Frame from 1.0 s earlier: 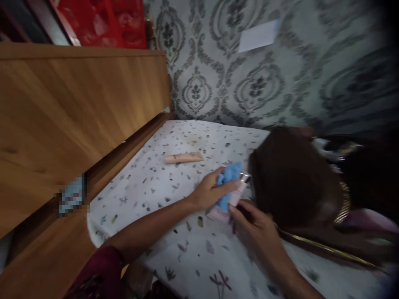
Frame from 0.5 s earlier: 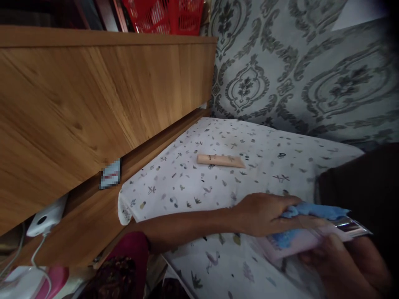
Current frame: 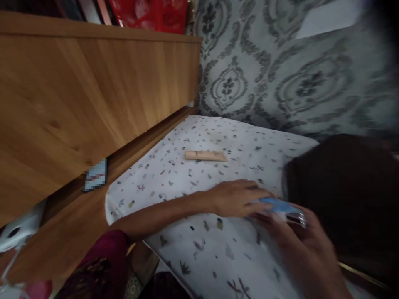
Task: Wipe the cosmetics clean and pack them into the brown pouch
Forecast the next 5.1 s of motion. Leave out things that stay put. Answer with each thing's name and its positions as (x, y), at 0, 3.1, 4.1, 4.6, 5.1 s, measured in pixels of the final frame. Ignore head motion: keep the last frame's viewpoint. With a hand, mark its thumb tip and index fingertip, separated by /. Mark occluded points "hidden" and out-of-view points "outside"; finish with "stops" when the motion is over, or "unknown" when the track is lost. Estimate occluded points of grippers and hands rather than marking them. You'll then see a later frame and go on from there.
pink tube with silver cap: (279, 218) (267, 223) hidden hidden (251, 212)
blue cleaning cloth: (273, 204) (252, 218) hidden hidden (235, 203)
left hand: (272, 206)/(273, 200) (259, 222)/(264, 208) unknown
right hand: (267, 213)/(275, 205) (276, 225)/(278, 225) unknown

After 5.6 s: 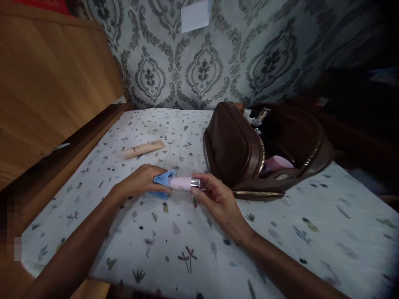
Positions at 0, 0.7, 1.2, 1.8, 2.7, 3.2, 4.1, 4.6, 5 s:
pink tube with silver cap: (175, 183) (177, 181) (174, 180) (174, 179) (191, 192) (177, 181) (176, 177) (176, 177) (174, 182)
blue cleaning cloth: (162, 183) (166, 182) (160, 182) (162, 178) (186, 189) (165, 179) (143, 179) stops
left hand: (174, 192)/(160, 186) (175, 191)/(171, 173) (169, 185)/(166, 175) (165, 175)/(166, 171) (192, 196)/(190, 179) (171, 182)/(167, 175) (158, 169)/(149, 173) (160, 171)/(152, 174) (158, 167)/(154, 168)
right hand: (193, 188)/(191, 177) (193, 183)/(195, 187) (192, 189)/(191, 182) (195, 181)/(195, 185) (195, 182)/(196, 192) (193, 187)/(196, 188) (200, 184)/(201, 180) (205, 176)/(203, 188) (199, 176)/(196, 197)

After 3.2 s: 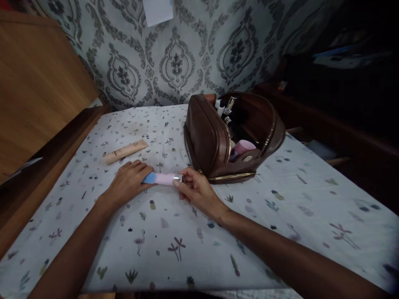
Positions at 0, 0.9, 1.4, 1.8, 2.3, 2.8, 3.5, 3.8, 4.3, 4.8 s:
pink tube with silver cap: (160, 179) (157, 175) (157, 175) (155, 179) (157, 172) (188, 158) (286, 111) (265, 107) (255, 106) (231, 117)
blue cleaning cloth: (149, 179) (126, 182) (128, 182) (125, 181) (126, 169) (158, 153) (211, 125) (201, 140) (201, 145) (201, 146)
left hand: (156, 180)/(151, 174) (139, 170)/(132, 175) (141, 172)/(135, 176) (137, 168)/(135, 170) (139, 147)/(137, 157) unknown
right hand: (172, 181)/(178, 181) (177, 177)/(180, 173) (180, 169)/(183, 181) (177, 170)/(178, 190) (179, 165)/(179, 189) (215, 197)/(188, 184) (315, 129)/(280, 145) (288, 115)/(293, 120) (265, 114)/(258, 108) (239, 127)/(234, 122)

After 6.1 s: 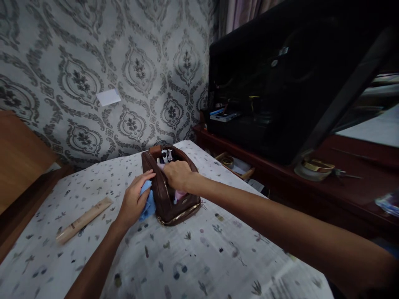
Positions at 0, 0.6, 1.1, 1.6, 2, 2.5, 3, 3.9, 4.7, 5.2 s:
blue cleaning cloth: (147, 200) (147, 201) (147, 202) (147, 202) (141, 208) (120, 229) (118, 236) stops
left hand: (150, 186)/(156, 176) (149, 185)/(155, 176) (149, 185)/(156, 176) (150, 185)/(156, 176) (142, 190)/(147, 179) (121, 209)/(126, 202) (118, 217)/(123, 213) (120, 220)/(125, 216) (118, 220)/(123, 217) (119, 221)/(122, 218)
right hand: (169, 176)/(166, 175) (170, 167)/(168, 168) (163, 159)/(161, 160) (166, 159)/(165, 159) (166, 159)/(163, 160) (162, 161)/(161, 161) (168, 176)/(167, 172) (170, 175)/(164, 169) (163, 161)/(161, 162) (168, 177)/(163, 171)

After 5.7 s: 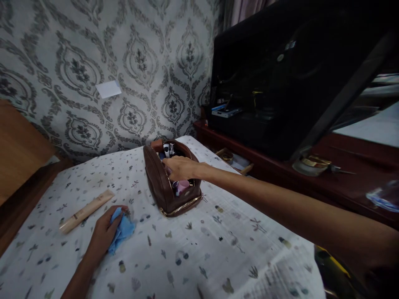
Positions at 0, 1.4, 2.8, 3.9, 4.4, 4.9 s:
blue cleaning cloth: (122, 229) (105, 228) (125, 223) (91, 232) (106, 213) (96, 222)
beige cosmetic tube: (86, 212) (86, 212) (110, 223) (118, 223) stops
left hand: (123, 211)/(126, 209) (103, 210)/(108, 206) (127, 223)/(130, 207) (88, 214)/(87, 217) (106, 216)/(110, 212) (94, 216)/(100, 211)
right hand: (171, 177)/(165, 170) (170, 160)/(170, 162) (136, 231)/(131, 223) (132, 233)/(130, 224) (131, 233)/(130, 222) (129, 224)/(131, 221)

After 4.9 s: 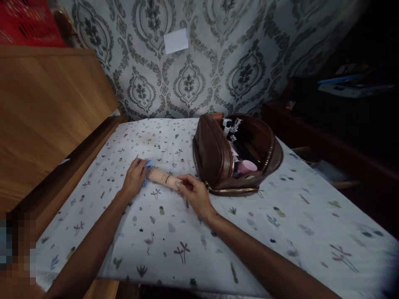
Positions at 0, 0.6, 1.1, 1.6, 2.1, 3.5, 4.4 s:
blue cleaning cloth: (147, 170) (146, 169) (145, 167) (140, 160) (167, 176) (157, 183) (152, 188)
beige cosmetic tube: (163, 178) (160, 183) (158, 184) (157, 181) (165, 186) (164, 187) (161, 191)
left hand: (146, 165)/(150, 164) (152, 168)/(151, 171) (143, 165)/(141, 173) (140, 162)/(138, 170) (165, 178)/(164, 179) (164, 194)/(163, 180) (156, 195)/(156, 184)
right hand: (177, 183)/(176, 181) (177, 193)/(173, 182) (174, 195)/(172, 189) (172, 187)/(175, 182) (174, 190)/(177, 177) (172, 192)/(174, 180) (171, 191)/(176, 187)

